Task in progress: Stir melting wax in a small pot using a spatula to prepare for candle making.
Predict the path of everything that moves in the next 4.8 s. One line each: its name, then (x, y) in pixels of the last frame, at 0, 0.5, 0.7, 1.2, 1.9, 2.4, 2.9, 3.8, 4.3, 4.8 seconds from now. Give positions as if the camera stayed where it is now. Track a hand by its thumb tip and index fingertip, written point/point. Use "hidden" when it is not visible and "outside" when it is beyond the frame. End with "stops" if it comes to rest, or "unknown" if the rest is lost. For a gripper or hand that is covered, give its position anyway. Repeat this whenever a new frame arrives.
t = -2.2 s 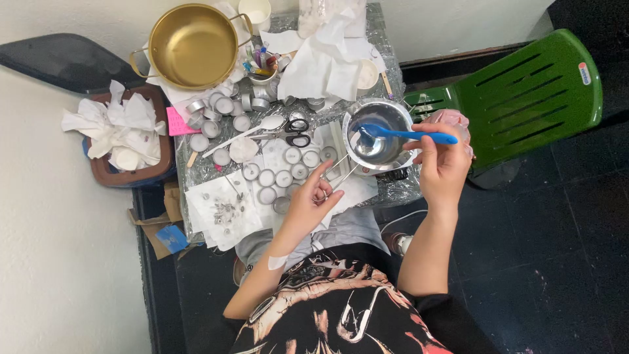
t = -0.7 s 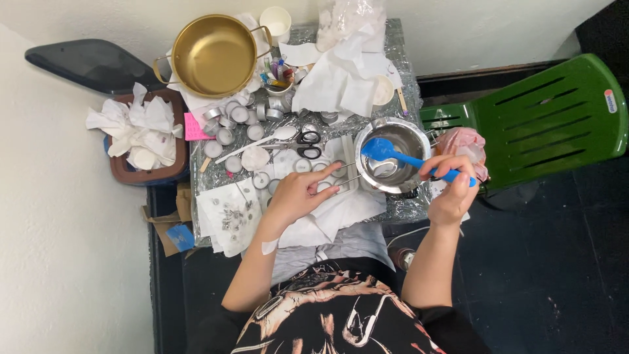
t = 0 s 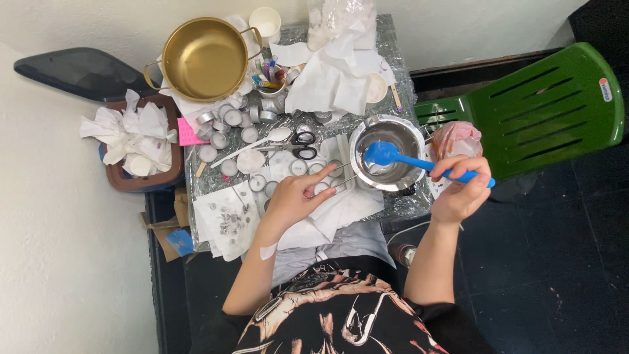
blue silicone spatula: (427, 165) (409, 148) (407, 147) (405, 144) (418, 152) (419, 153) (421, 135) (431, 173) (408, 173) (427, 172)
left hand: (334, 193)/(336, 165) (333, 192)/(335, 165) (333, 193)/(336, 164) (331, 190)/(335, 163) (333, 181)/(337, 156) (335, 183)/(338, 156) (335, 184)/(339, 158) (344, 208)/(342, 174) stops
right hand: (485, 175)/(456, 171) (457, 135)/(429, 144) (446, 133)/(421, 144) (434, 120)/(417, 136) (429, 147)/(433, 144) (446, 153)/(443, 150) (431, 132)/(436, 129) (443, 173)/(449, 174) (421, 173)/(430, 174) (439, 171)/(442, 173)

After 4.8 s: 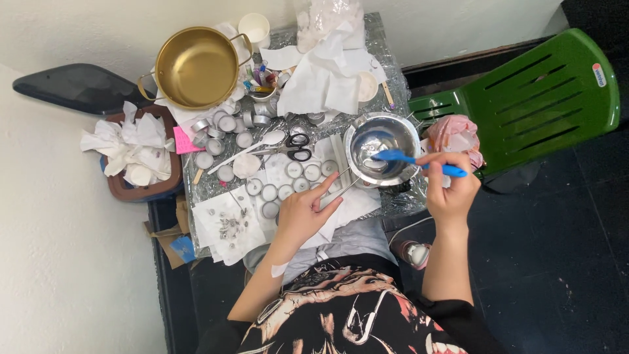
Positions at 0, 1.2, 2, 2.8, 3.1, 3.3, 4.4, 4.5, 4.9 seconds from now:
left hand: (339, 202)/(337, 172) (339, 202)/(336, 172) (334, 217)/(338, 210) (353, 211)/(352, 207) (359, 225)/(357, 205) (329, 224)/(328, 219) (339, 198)/(338, 172) stops

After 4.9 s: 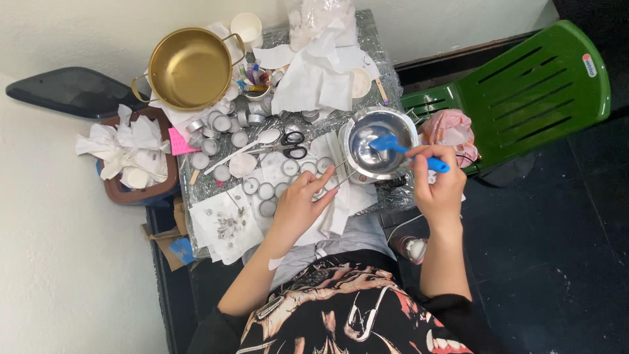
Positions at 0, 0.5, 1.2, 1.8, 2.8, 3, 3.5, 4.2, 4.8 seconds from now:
blue silicone spatula: (410, 152) (427, 135) (399, 132) (420, 119) (413, 157) (428, 158) (407, 153) stops
left hand: (335, 194)/(334, 170) (339, 181)/(328, 159) (337, 176)/(329, 156) (342, 177)/(332, 162) (342, 184)/(334, 165) (344, 189)/(335, 169) (348, 193)/(338, 170) stops
right hand: (418, 157)/(423, 157) (434, 129)/(443, 125) (410, 127)/(414, 125) (416, 110)/(426, 105) (420, 140)/(424, 150) (431, 140)/(432, 152) (419, 142)/(421, 152) (420, 136)/(425, 147) (411, 138)/(419, 148)

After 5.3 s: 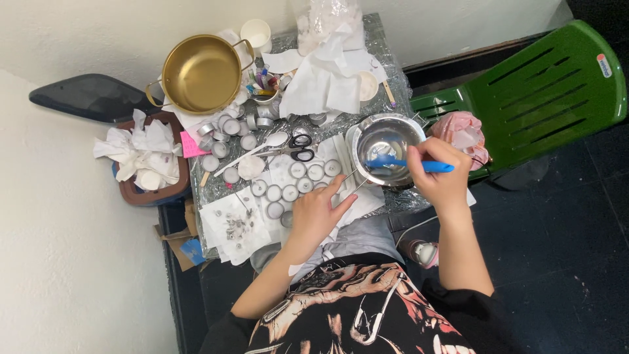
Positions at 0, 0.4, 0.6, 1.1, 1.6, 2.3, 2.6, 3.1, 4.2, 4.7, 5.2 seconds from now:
blue silicone spatula: (410, 164) (406, 159) (420, 169) (423, 164) (410, 162) (418, 161) (410, 161) (415, 179) (413, 158) (409, 162) (424, 150)
right hand: (415, 143)/(421, 153) (416, 144)/(422, 153) (425, 146)/(430, 158) (423, 149)/(428, 155) (413, 148)/(417, 157) (408, 154)/(422, 160) (406, 157)/(418, 160) (408, 161)/(421, 168) (413, 149)/(424, 158) (410, 141)/(421, 153) (424, 135)/(430, 140)

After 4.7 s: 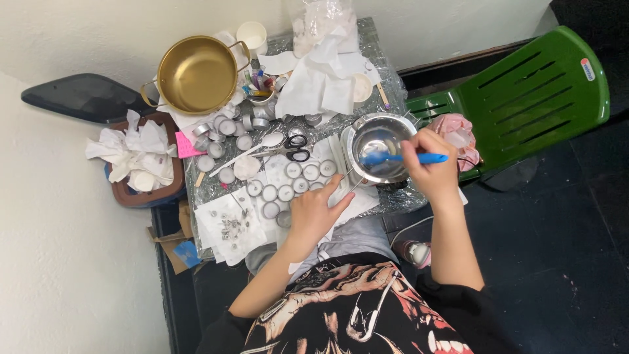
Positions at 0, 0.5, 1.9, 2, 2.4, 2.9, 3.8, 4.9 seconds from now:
blue silicone spatula: (404, 158) (418, 147) (423, 164) (431, 161) (432, 147) (407, 135) (399, 126) (424, 143)
right hand: (404, 138)/(416, 149) (418, 132)/(424, 137) (427, 145)/(429, 155) (429, 139)/(434, 153) (433, 124)/(436, 133) (402, 124)/(410, 124) (407, 104)/(405, 123) (434, 106)/(431, 143)

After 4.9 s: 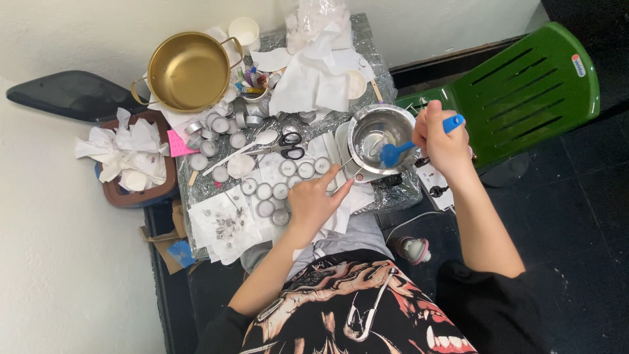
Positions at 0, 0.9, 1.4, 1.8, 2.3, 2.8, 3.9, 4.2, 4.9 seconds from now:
blue silicone spatula: (422, 140) (426, 146) (413, 148) (406, 149) (423, 151) (428, 152) (405, 132) (402, 128) (410, 133)
right hand: (431, 102)/(428, 139) (434, 135)/(427, 139) (425, 146)/(419, 149) (420, 147)/(415, 149) (427, 141)/(423, 145) (437, 139)/(432, 143) (413, 118)/(415, 121) (407, 110)/(415, 111) (415, 117)/(419, 119)

